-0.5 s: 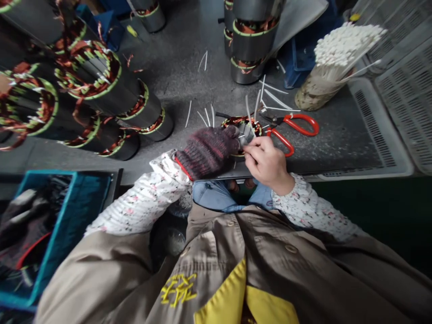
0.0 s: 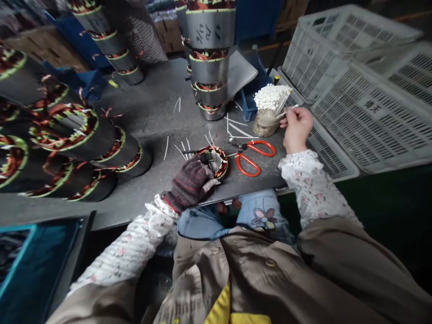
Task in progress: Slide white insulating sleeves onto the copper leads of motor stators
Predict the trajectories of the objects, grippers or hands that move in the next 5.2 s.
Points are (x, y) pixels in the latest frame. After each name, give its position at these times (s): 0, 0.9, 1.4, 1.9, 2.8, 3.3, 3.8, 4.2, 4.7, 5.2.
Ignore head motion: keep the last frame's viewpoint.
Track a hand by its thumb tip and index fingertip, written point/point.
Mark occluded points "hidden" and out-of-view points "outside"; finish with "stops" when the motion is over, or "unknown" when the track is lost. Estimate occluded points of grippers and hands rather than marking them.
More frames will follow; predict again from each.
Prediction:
thin white sleeve: (287, 112) (223, 185) (219, 181) (214, 177) (204, 183) (220, 188) (219, 179) (218, 176) (216, 178) (220, 177)
left hand: (216, 179)/(211, 179) (214, 178)/(211, 157) (218, 179)/(205, 153) (219, 182)/(201, 150) (210, 173)/(203, 151) (205, 171)/(208, 156) (211, 172)/(215, 157) (213, 173)/(218, 170) stops
right hand: (289, 105)/(288, 112) (240, 187)/(239, 197) (228, 181)/(232, 191) (218, 172)/(221, 178) (203, 183)/(202, 189) (224, 178)/(230, 180) (226, 177)/(222, 179) (218, 175)/(224, 184) (217, 176)/(227, 186) (220, 179)/(230, 189)

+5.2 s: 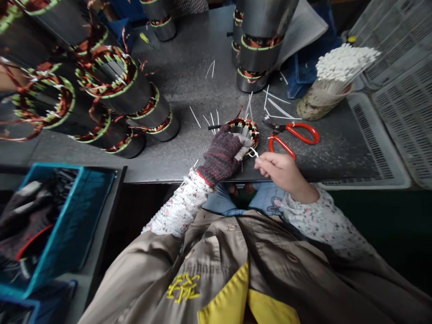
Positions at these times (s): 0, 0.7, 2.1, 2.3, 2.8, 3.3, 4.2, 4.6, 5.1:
copper-wound motor stator: (242, 138) (244, 140) (236, 141) (236, 140) (229, 142) (210, 137) (78, 35) (32, 23) (16, 53)
red-handled scissors: (288, 134) (288, 134) (285, 152) (277, 159) (283, 142) (289, 134) (295, 133) stops
thin white sleeve: (254, 154) (255, 134) (239, 139) (239, 139) hidden hidden hidden hidden hidden
bunch of white sleeve offcuts: (211, 121) (211, 121) (211, 121) (211, 121) (211, 121) (211, 121) (211, 121) (211, 121) (233, 111)
left hand: (247, 147)/(248, 147) (245, 147)/(251, 126) (243, 163)/(240, 148) (247, 164)/(241, 125) (265, 163)/(256, 133) (219, 125)/(223, 128) (126, 79)/(88, 57) (81, 67)/(51, 71) (167, 118)/(136, 61)
right hand: (256, 155)/(262, 169) (273, 117)/(268, 140) (279, 150)/(274, 138) (270, 160)/(264, 145) (279, 138)/(278, 125) (266, 148)/(264, 148) unknown

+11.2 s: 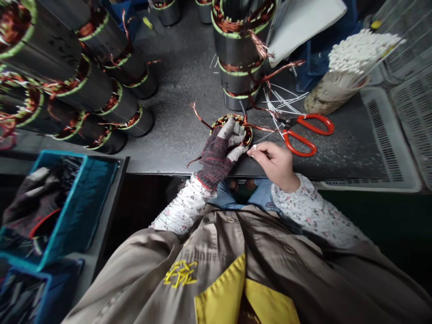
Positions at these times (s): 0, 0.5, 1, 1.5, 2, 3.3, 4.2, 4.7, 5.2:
thin white sleeve: (252, 149) (246, 146) (247, 135) (249, 123) (260, 121) hidden (250, 110) stops
thin white sleeve: hidden hidden hidden hidden hidden (391, 57) (255, 159) (258, 162) (251, 153)
left hand: (244, 147)/(239, 122) (244, 145)/(247, 140) (245, 149)/(242, 132) (254, 156)/(244, 129) (230, 156)/(238, 150) (237, 155)/(247, 146) (245, 157)/(241, 124) (246, 155)/(242, 125) (245, 148)/(247, 129)
right hand: (254, 152)/(252, 156) (248, 146)/(250, 153) unknown

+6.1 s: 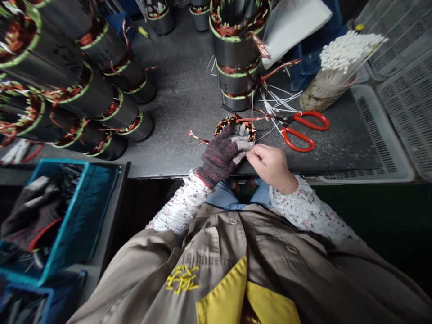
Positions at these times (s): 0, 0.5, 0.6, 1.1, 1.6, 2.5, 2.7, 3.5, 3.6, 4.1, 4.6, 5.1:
copper-wound motor stator: (236, 137) (238, 139) (241, 142) (243, 140) (247, 142) (230, 140) (233, 142) (224, 142) (218, 141) stops
thin white sleeve: (248, 150) (267, 152) (276, 131) (246, 124) (217, 137) stops
thin white sleeve: hidden hidden hidden hidden (358, 71) (270, 135) (255, 161) (247, 161) (240, 157) (236, 155) (232, 155) (230, 159)
left hand: (247, 153)/(253, 148) (248, 156)/(246, 152) (254, 157)/(251, 154) (231, 154)/(239, 148) (244, 161)/(240, 158) (244, 156)/(237, 151) (244, 163)/(237, 152) (239, 159)/(229, 134) (235, 156)/(225, 131) (228, 152)/(229, 147) (228, 156)/(232, 148) (227, 157)/(224, 154)
right hand: (250, 155)/(256, 167) (275, 146)/(276, 164) (275, 122)/(272, 143) (254, 159)/(245, 154) (335, 90)/(339, 89) (281, 165)/(271, 163) (270, 195)/(257, 190) (259, 172)/(249, 175) (248, 162)/(241, 165) (237, 154)/(237, 160) (229, 154)/(237, 161) (245, 158)/(251, 173)

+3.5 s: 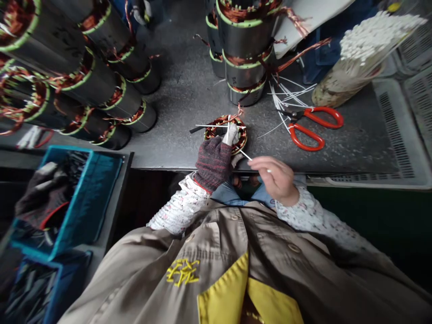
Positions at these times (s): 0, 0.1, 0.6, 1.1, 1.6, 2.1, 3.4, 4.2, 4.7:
copper-wound motor stator: (226, 136) (221, 135) (219, 135) (219, 135) (219, 135) (223, 137) (222, 139) (222, 140) (188, 109)
red-handled scissors: (306, 122) (306, 122) (306, 122) (306, 122) (306, 122) (306, 122) (275, 136) (268, 157) (288, 127)
thin white sleeve: (248, 157) (242, 153) (238, 150) (234, 150) (231, 154) (245, 172) hidden (230, 143) hidden
left hand: (241, 154)/(232, 128) (237, 151)/(228, 124) (229, 146)/(231, 142) (229, 151)/(234, 143) (228, 151)/(226, 148) (227, 153)/(226, 148) (227, 156)/(230, 150) (230, 161)/(230, 149) (200, 119)/(195, 107)
right hand: (260, 169)/(250, 172) (250, 158)/(242, 161) (238, 149)/(239, 155) (231, 149)/(239, 156) (245, 154)/(251, 170) (239, 153)/(235, 152) (268, 137)/(266, 120) (258, 156)/(255, 145) (286, 132)/(289, 119)

